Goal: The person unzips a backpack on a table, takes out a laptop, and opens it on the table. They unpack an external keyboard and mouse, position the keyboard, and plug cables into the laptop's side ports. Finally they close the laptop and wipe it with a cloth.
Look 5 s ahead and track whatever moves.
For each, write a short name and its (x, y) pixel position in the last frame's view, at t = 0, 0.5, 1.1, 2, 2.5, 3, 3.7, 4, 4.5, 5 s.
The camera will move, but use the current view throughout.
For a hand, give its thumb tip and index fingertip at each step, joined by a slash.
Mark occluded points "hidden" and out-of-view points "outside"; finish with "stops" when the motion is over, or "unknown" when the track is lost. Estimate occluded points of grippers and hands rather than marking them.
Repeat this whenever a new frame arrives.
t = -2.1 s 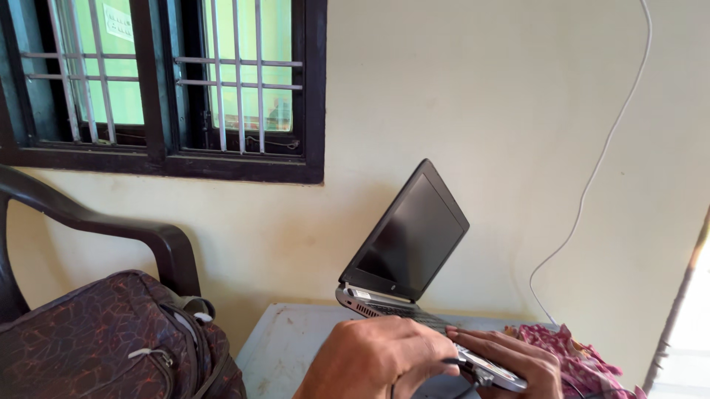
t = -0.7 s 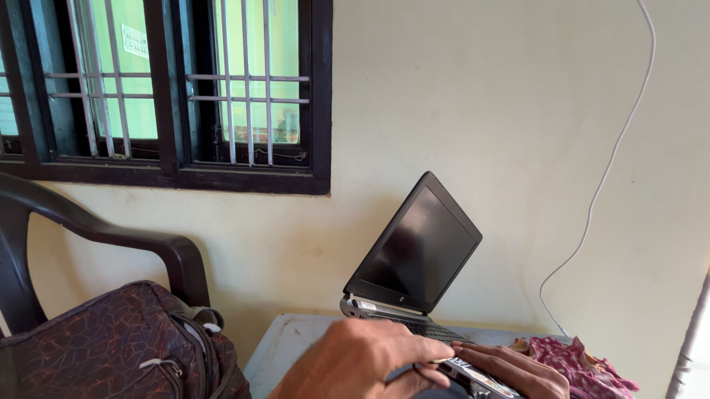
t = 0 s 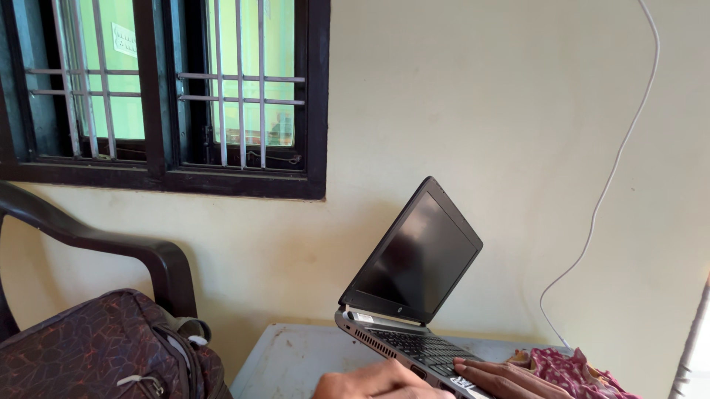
pink patterned cloth: (570, 375) (570, 375) (570, 375) (570, 375) (570, 375) (570, 375) (570, 375) (570, 375) outside (438, 349)
left hand: outside/(446, 397) (438, 396)/outside outside/(426, 392) (328, 364)/(314, 342) (333, 372)/(314, 359) (338, 381)/(317, 365) outside/(329, 361) outside/(328, 362) outside/(329, 361) outside/(321, 350)
right hand: outside/(461, 368) (476, 396)/(455, 364) (470, 391)/(454, 362) (371, 388)/(364, 381) (379, 398)/(374, 390) outside/(387, 396) outside (598, 382)/(604, 397) (562, 370)/(550, 362) (443, 355)/(440, 333)

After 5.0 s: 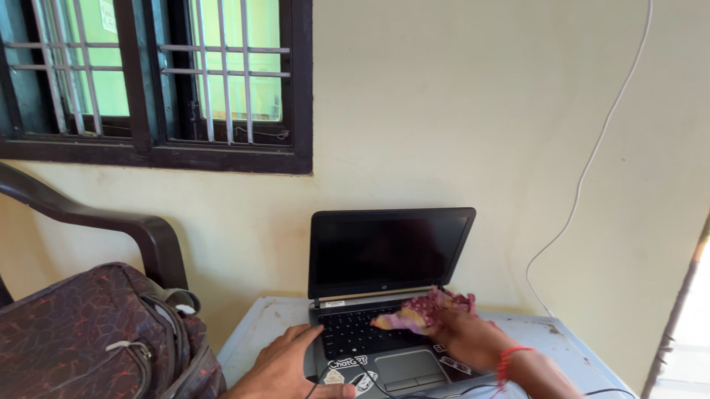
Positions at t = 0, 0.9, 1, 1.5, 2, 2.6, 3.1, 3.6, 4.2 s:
pink patterned cloth: (427, 313) (408, 316) (409, 315) (413, 313) (403, 316) stops
black USB cable with slim plug: hidden hidden hidden hidden hidden (311, 384) (311, 384) outside (277, 394)
left hand: (346, 395)/(316, 326) (325, 329)/(304, 301) (323, 313)/(298, 293) (316, 383)/(303, 378) (305, 379)/(298, 376) (305, 380)/(294, 383) (298, 375)/(282, 375) (303, 390)/(302, 377) (297, 394)/(292, 384)
right hand: (437, 329)/(435, 307) (406, 336)/(400, 318) (409, 336)/(403, 316) (410, 330)/(409, 296) (397, 337)/(394, 309) stops

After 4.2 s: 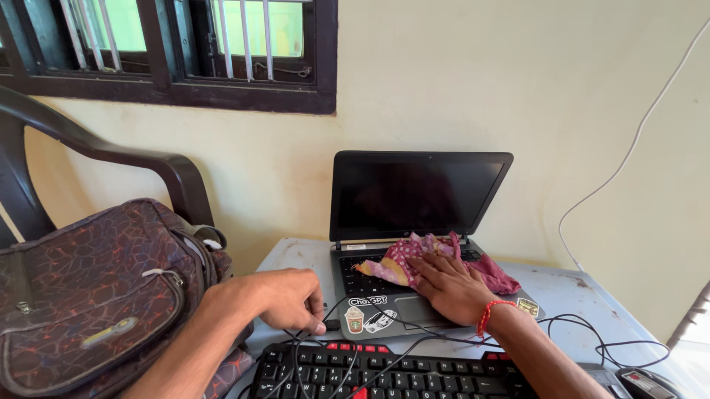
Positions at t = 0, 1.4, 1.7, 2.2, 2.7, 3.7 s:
black and grey laptop with stickers: (413, 239) (413, 239) (413, 240) (415, 245) (413, 246) (431, 277)
pink patterned cloth: (428, 262) (417, 261) (405, 268) (458, 259) (371, 285) (576, 212)
black USB cable with wide plug: (330, 325) (294, 296) (294, 296) (294, 296) (294, 296) hidden
left hand: (316, 333)/(311, 325) (360, 185)/(333, 136) (351, 183)/(342, 156) (351, 192)/(352, 183) (345, 202)/(352, 195) (377, 324)/(375, 236)
right hand: (417, 283)/(413, 255) (414, 281)/(406, 258) (407, 293)/(387, 275) (437, 273)/(434, 258) (396, 315)/(364, 309) (590, 216)/(582, 209)

